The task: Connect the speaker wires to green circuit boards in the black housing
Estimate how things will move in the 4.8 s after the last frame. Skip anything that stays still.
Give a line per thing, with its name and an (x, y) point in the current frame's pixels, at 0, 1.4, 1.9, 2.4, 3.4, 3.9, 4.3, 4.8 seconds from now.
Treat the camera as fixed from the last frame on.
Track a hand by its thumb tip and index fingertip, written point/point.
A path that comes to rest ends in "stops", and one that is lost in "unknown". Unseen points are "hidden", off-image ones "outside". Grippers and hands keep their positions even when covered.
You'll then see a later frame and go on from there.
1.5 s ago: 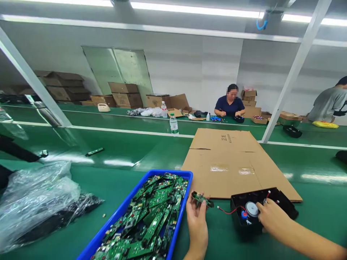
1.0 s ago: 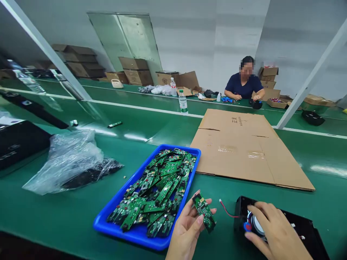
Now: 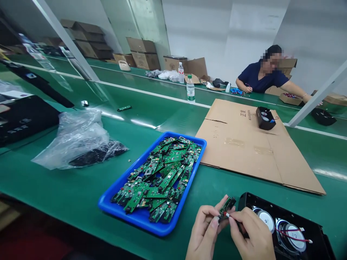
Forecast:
green circuit board: (226, 210) hidden hidden hidden (269, 242) (271, 242) (273, 242) (263, 235)
right hand: (233, 217)/(228, 223) (279, 243)/(265, 229) (307, 242)/(302, 239) (285, 239)/(276, 243) (282, 235)/(279, 246) (280, 237)/(276, 237) (282, 236)/(277, 242) (301, 236)/(296, 224)

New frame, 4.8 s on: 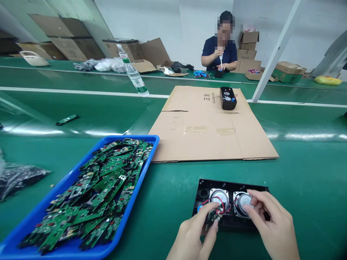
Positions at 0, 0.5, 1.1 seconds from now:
green circuit board: (213, 217) (218, 212) (220, 212)
left hand: (215, 223)/(221, 207) (221, 216)/(221, 202) (221, 217)/(226, 203)
right hand: (243, 207)/(243, 196) (240, 213)/(235, 219) (233, 215)/(227, 215)

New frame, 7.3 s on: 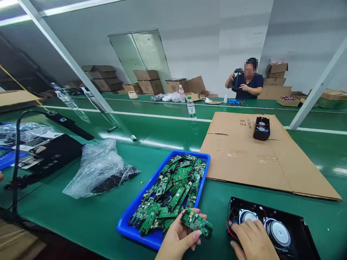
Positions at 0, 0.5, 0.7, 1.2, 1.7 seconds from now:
green circuit board: (197, 222) (210, 225) (210, 224) (222, 219) (229, 225)
left hand: (202, 228)/(197, 212) (216, 228)/(207, 219) (209, 219)/(203, 222) (219, 224)/(214, 208) (226, 238)/(222, 221)
right hand: (237, 238)/(232, 233) (245, 225)/(246, 226) (243, 212)/(241, 212) (232, 220)/(228, 235) (232, 219)/(233, 237)

